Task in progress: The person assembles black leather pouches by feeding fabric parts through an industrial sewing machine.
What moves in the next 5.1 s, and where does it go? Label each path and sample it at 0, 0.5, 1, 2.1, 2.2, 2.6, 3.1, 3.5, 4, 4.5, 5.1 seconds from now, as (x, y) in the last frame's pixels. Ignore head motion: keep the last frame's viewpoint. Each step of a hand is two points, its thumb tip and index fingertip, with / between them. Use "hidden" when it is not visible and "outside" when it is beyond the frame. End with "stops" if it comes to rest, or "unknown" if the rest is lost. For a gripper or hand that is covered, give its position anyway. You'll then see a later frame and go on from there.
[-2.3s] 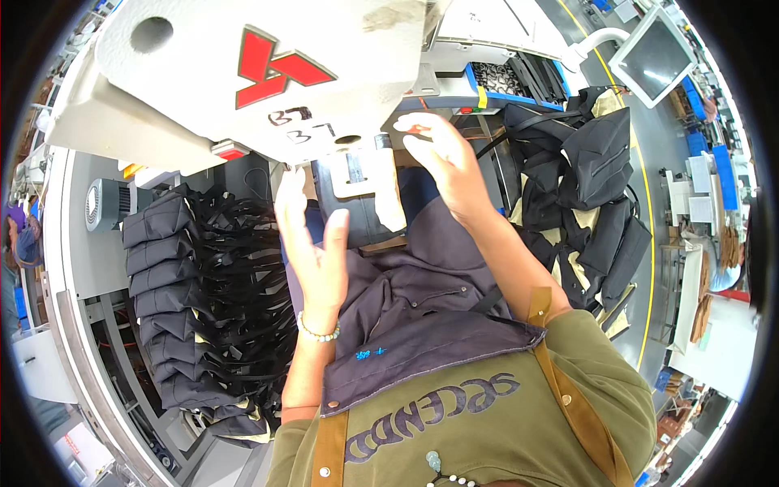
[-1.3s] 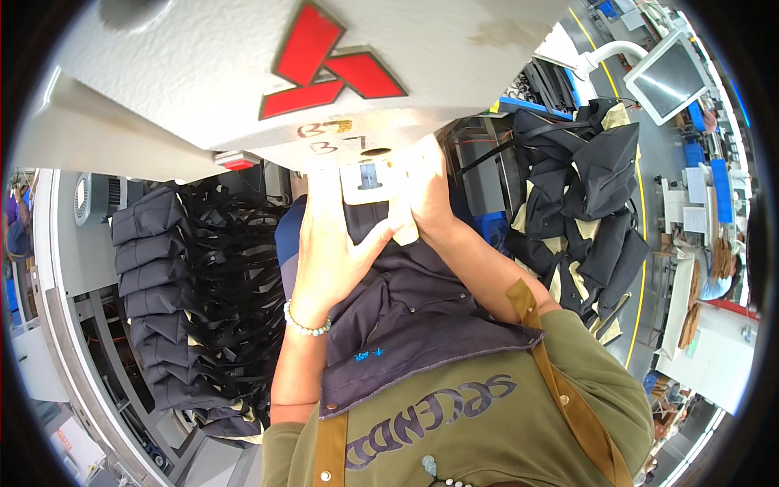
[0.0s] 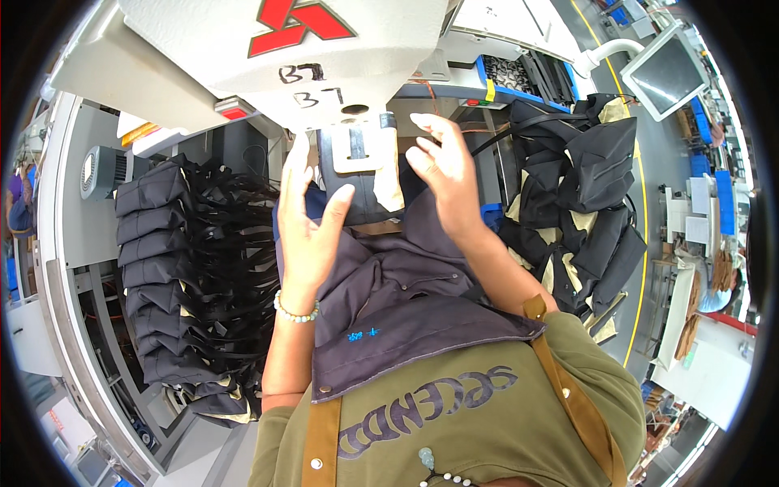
black pouch with cream panel and strap: (359, 185) (359, 188) (357, 188) (361, 178) (366, 171) (364, 189) (367, 186) (332, 251) (338, 235) (376, 228) (280, 356)
left hand: (350, 192)/(307, 143) (367, 196)/(320, 140) (360, 195)/(322, 140) (316, 173)/(339, 160) (324, 169)/(339, 157) (340, 192)/(353, 188) (331, 220)/(345, 206) (333, 175)/(321, 170) (332, 166)/(320, 169) (317, 233)/(315, 211) (371, 213)/(366, 188)
right hand: (410, 156)/(418, 121) (370, 182)/(394, 109) (359, 181)/(386, 108) (407, 143)/(396, 130) (405, 150)/(398, 139) (372, 188)/(361, 187) (405, 181)/(388, 164) (428, 136)/(386, 119) (382, 171)/(376, 163) (426, 236)/(423, 226) (371, 222)/(375, 160)

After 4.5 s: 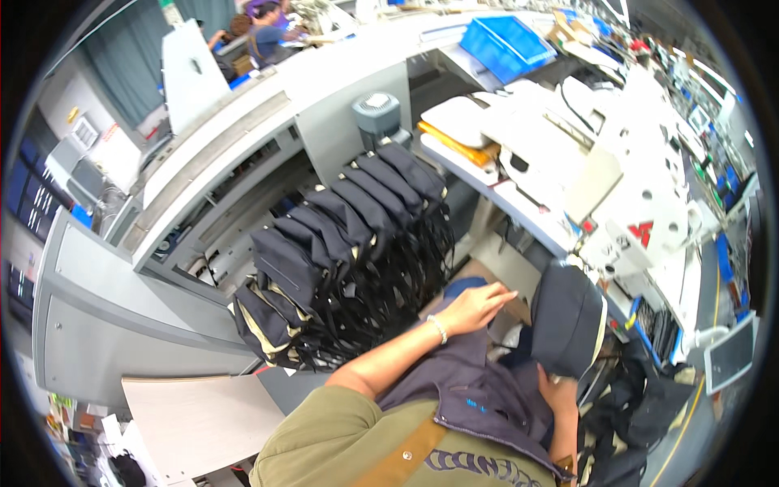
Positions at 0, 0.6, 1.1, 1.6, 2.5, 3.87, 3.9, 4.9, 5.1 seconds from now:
black pouch with cream panel and strap: (567, 319) (557, 294) (558, 297) (556, 305) (554, 306) (553, 295) stops
left hand: (501, 305)/(516, 293) (561, 314)/(571, 300) (558, 319)/(565, 306) (575, 315)/(580, 292) (581, 315)/(578, 295) (480, 431)/(498, 442) (481, 417)/(499, 427) (654, 450)/(656, 408) outside
right hand: (543, 365)/(547, 358) (549, 321)/(577, 294) (548, 326)/(575, 303) (550, 324)/(577, 302) (548, 324)/(582, 300) (552, 343)/(568, 330) stops

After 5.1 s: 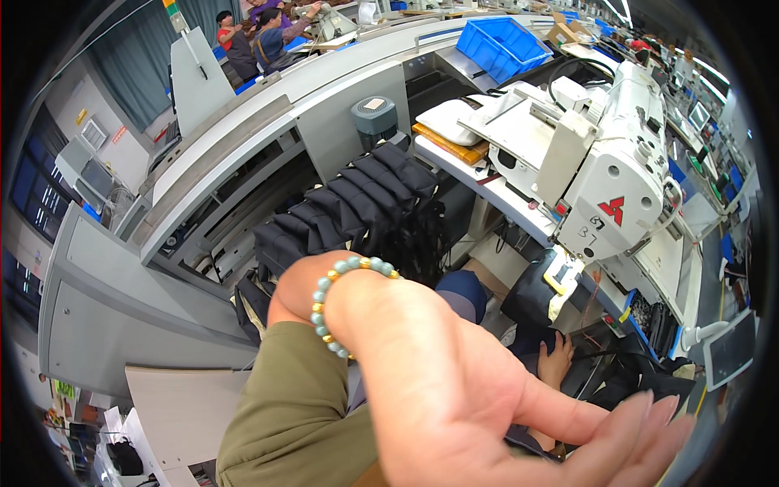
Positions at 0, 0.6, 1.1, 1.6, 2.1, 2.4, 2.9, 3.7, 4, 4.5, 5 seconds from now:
left hand: outside (460, 268)/(455, 254) (475, 300)/(469, 275) (478, 276)/(466, 272) (472, 271)/(464, 271) (476, 275)/(467, 269) (477, 294)/(468, 275) (471, 314)/(477, 291) (480, 361)/(478, 358) (533, 294)/(547, 275) (544, 298)/(563, 266)
right hand: (545, 345)/(560, 333) (540, 342)/(555, 329) (530, 326)/(543, 315) (514, 324)/(527, 309) (518, 336)/(529, 317) (519, 340)/(529, 320) (520, 341)/(528, 332) (473, 349)/(476, 332) (477, 370)/(479, 363) (569, 317)/(566, 308) (568, 278)/(571, 279)

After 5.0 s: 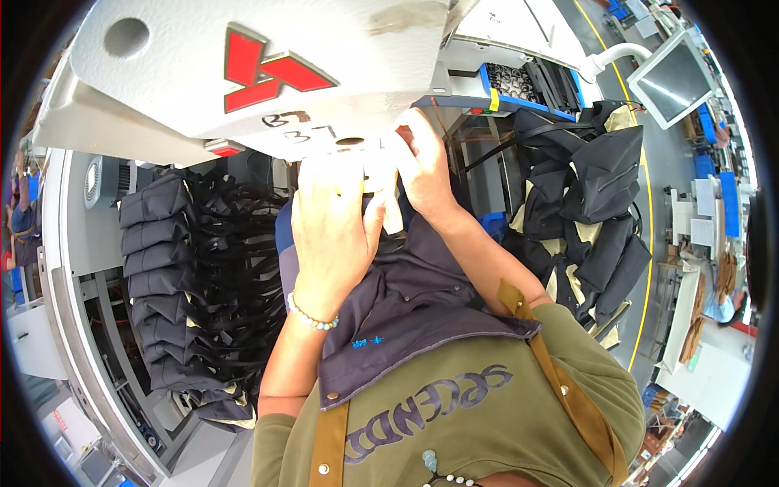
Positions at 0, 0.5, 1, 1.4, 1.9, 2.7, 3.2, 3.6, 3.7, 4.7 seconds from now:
left hand: (371, 202)/(355, 148) (340, 215)/(334, 183) (359, 219)/(361, 191) (362, 224)/(365, 196) (382, 206)/(367, 165) (343, 223)/(335, 187) (360, 198)/(324, 150) (365, 199)/(338, 155) (366, 200)/(338, 154) (366, 213)/(318, 157)
right hand: (381, 141)/(388, 136) (386, 108)/(370, 86) (380, 121)/(380, 107) (386, 142)/(385, 128) (390, 130)/(393, 122) (412, 111)/(415, 95) (377, 131)/(379, 137) (379, 130)/(381, 136) (380, 130)/(382, 136) (386, 189)/(400, 126)

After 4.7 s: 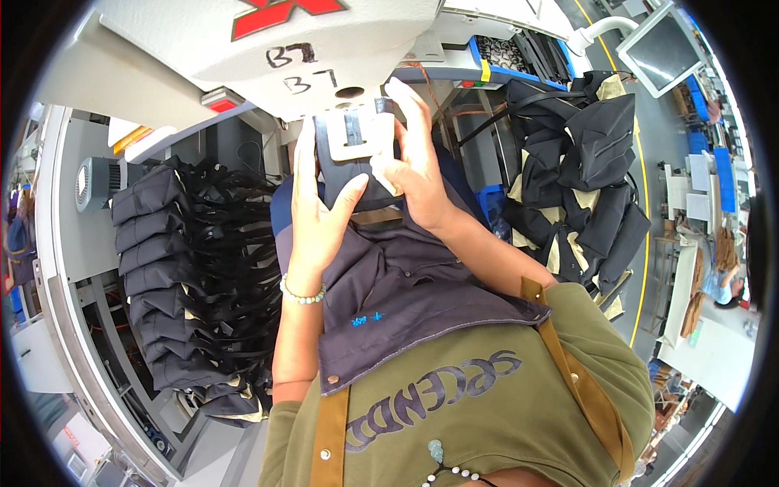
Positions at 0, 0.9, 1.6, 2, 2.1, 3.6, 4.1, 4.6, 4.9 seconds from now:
black pouch with cream panel and strap: (359, 173) (350, 175) (347, 178) (364, 179) (359, 186) (356, 151) (361, 148) (357, 209) (357, 209)
left hand: (365, 180)/(313, 126) (372, 178)/(318, 121) (368, 174)/(321, 118) (324, 173)/(338, 169) (328, 193)/(339, 191) (331, 154)/(318, 146) (317, 168)/(313, 166) (282, 196)/(279, 171) (378, 227)/(371, 212)
right hand: (385, 154)/(395, 92) (385, 104)/(383, 104) (389, 97)/(385, 101) (375, 154)/(363, 155) (369, 185)/(360, 178) (391, 150)/(382, 140) (399, 170)/(395, 161) (439, 146)/(438, 121) (400, 243)/(397, 226)

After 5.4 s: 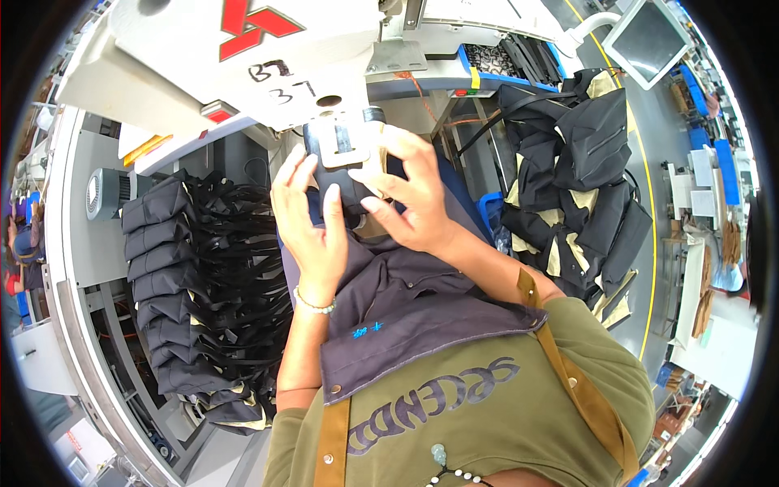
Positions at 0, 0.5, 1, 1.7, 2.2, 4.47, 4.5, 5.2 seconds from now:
black pouch with cream panel and strap: (349, 183) (346, 169) (358, 153) (365, 157) (385, 158) (327, 176) (327, 175) (341, 166)
left hand: (333, 189)/(318, 159) (322, 186)/(309, 149) (362, 187)/(352, 146) (359, 185)/(352, 142) (362, 173)/(351, 138) (367, 173)/(361, 146) stops
right hand: (368, 198)/(364, 172) (352, 206)/(350, 176) (409, 132)/(395, 122) (355, 83)/(345, 65) (350, 92)/(343, 80) (349, 112)/(373, 96) (348, 111)/(372, 95) (357, 115)/(339, 100)

